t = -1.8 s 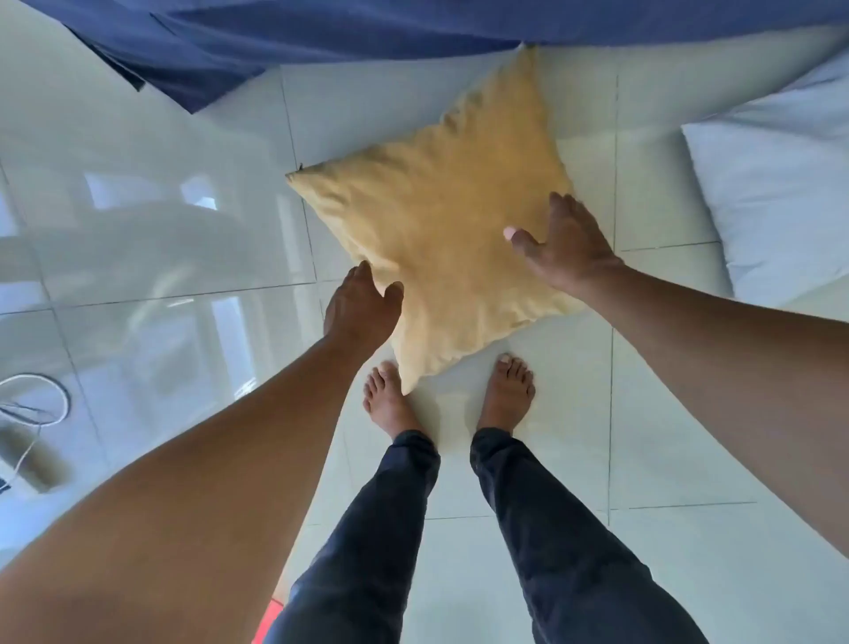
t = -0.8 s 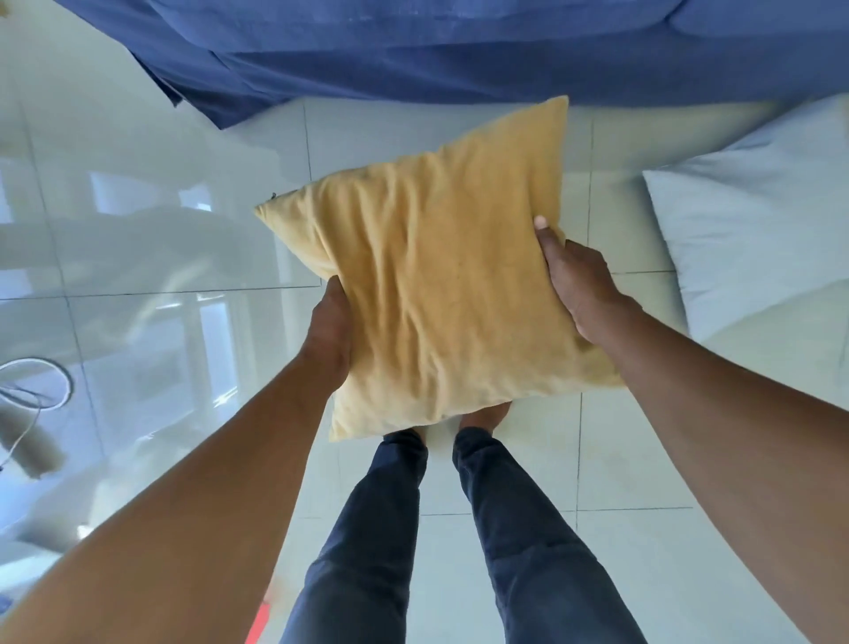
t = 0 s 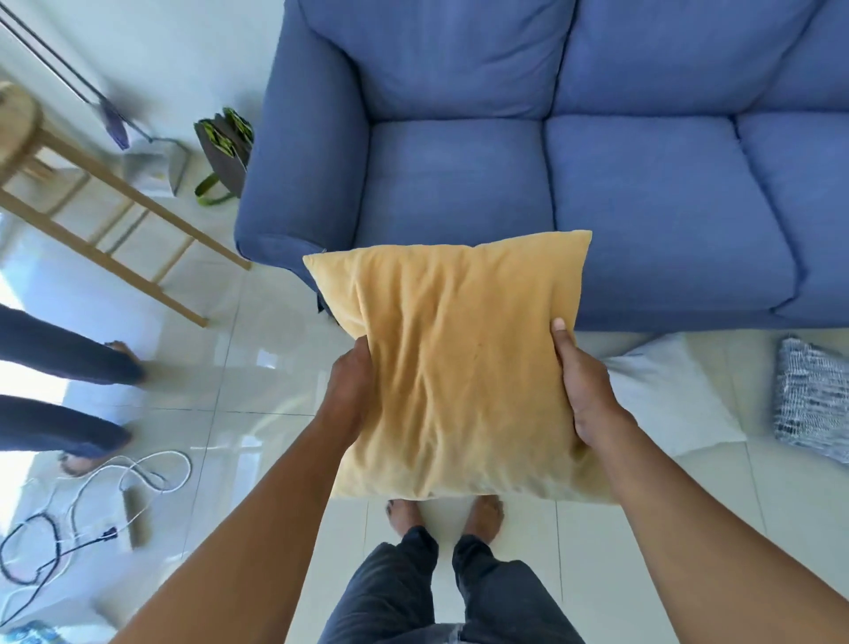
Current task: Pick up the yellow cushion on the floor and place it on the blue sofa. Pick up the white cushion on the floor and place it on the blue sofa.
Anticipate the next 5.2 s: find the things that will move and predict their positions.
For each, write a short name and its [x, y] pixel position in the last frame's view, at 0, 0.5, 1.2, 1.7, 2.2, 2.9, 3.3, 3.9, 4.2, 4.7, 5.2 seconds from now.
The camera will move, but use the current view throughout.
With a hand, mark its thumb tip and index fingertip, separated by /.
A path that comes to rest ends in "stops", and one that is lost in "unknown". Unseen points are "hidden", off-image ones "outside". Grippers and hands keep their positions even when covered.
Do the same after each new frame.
yellow cushion: [462, 369] [466, 263] [445, 141] [449, 90] [456, 78] [456, 104] [454, 113] [443, 111] stops
left hand: [371, 338]/[393, 353] [369, 215]/[394, 231] [347, 66]/[365, 68] [365, 36]/outside [375, 17]/[379, 9] outside outside [415, 16]/[413, 30] [485, 14]/[481, 16] [661, 123]/[664, 98] [789, 266]/[808, 236]
right hand: [554, 313]/[530, 345] [561, 196]/[537, 219] outside/[500, 42] outside outside outside outside outside [555, 22]/[582, 32] [714, 162]/[763, 176] [840, 320]/outside

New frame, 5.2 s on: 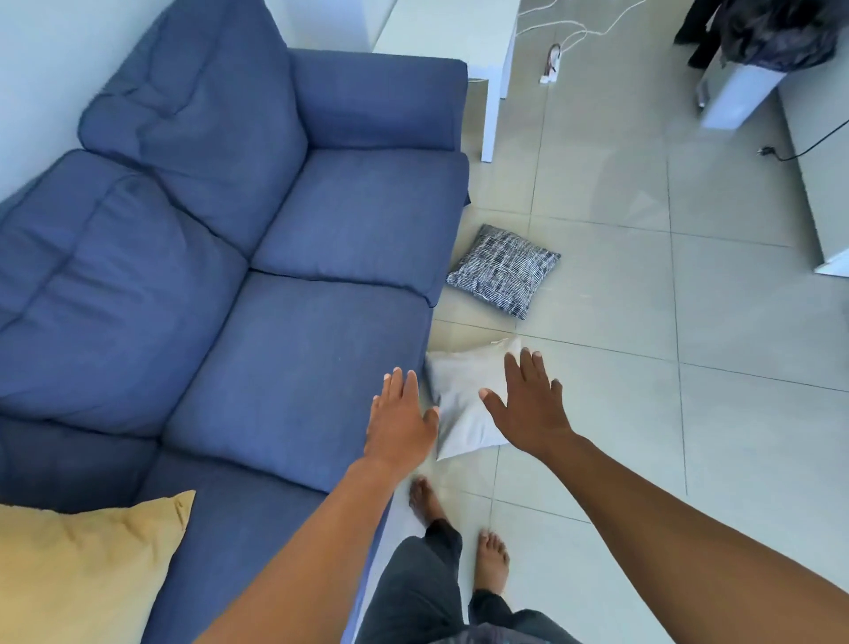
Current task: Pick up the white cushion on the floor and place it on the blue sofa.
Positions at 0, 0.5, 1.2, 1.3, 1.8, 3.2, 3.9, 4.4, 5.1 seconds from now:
white cushion: [471, 396] [471, 396] [471, 396] [471, 396] [485, 393] [429, 274] [282, 292] [223, 316] [211, 336]
left hand: [430, 403]/[404, 367] [458, 358]/[439, 334] [456, 381]/[444, 382] [454, 378]/[440, 383] [464, 371]/[459, 380] [369, 263]/[372, 276] [192, 298]/[201, 308] [148, 347]/[149, 362] [94, 356]/[98, 370]
right hand: [486, 386]/[511, 355] [509, 345]/[532, 327] [495, 374]/[512, 363] [498, 370]/[518, 365] [501, 364]/[513, 375] [460, 212]/[462, 214] [247, 200]/[270, 214] [200, 230]/[219, 235] [164, 239]/[169, 236]

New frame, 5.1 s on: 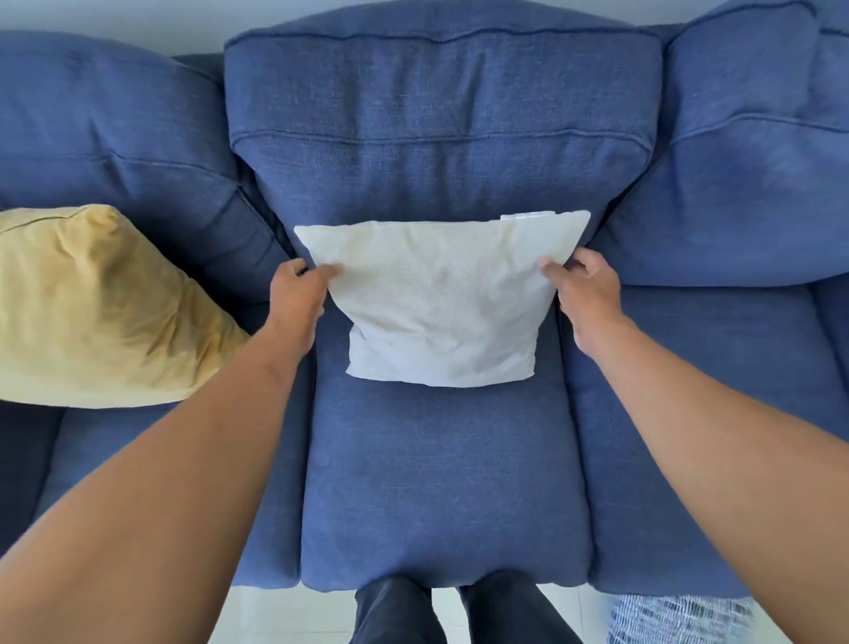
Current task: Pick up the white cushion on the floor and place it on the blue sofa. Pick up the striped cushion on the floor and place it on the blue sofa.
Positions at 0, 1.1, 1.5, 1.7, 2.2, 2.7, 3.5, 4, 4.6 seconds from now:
white cushion: [443, 299] [429, 283] stops
black and white striped cushion: [679, 621] [679, 621] [679, 621] [679, 621] [679, 621] [679, 621] [679, 621] [692, 605] outside
left hand: [338, 260]/[329, 265] [380, 358]/[373, 340] [560, 462]/[546, 409] [674, 544]/[664, 472] outside outside outside/[807, 638] [719, 572]/[705, 543] outside
right hand: [540, 255]/[552, 250] [566, 325]/[596, 313] [696, 509]/[749, 497] [779, 634]/[847, 639] outside outside outside outside outside

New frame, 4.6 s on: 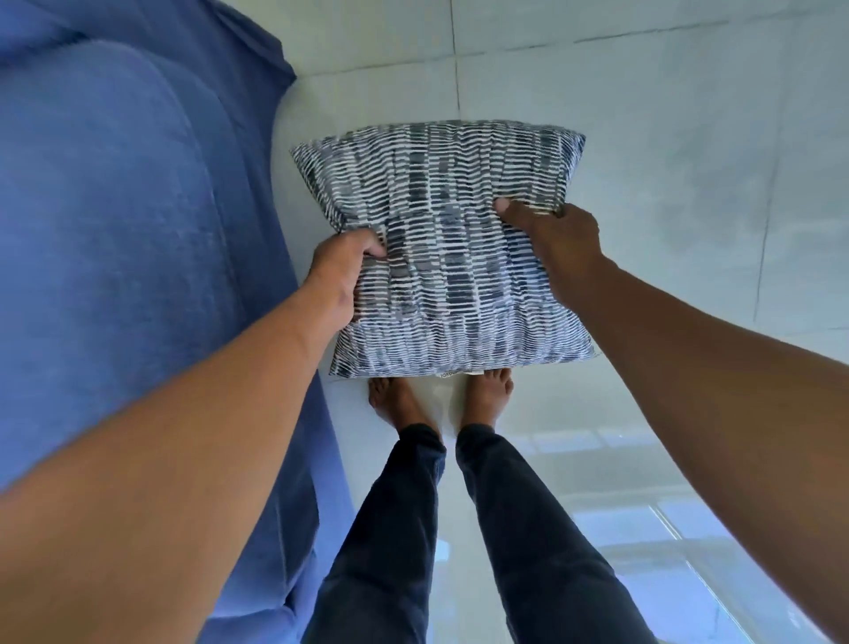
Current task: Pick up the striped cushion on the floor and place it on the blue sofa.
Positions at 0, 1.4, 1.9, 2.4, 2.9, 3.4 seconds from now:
black and white striped cushion: [448, 250] hidden hidden outside outside outside

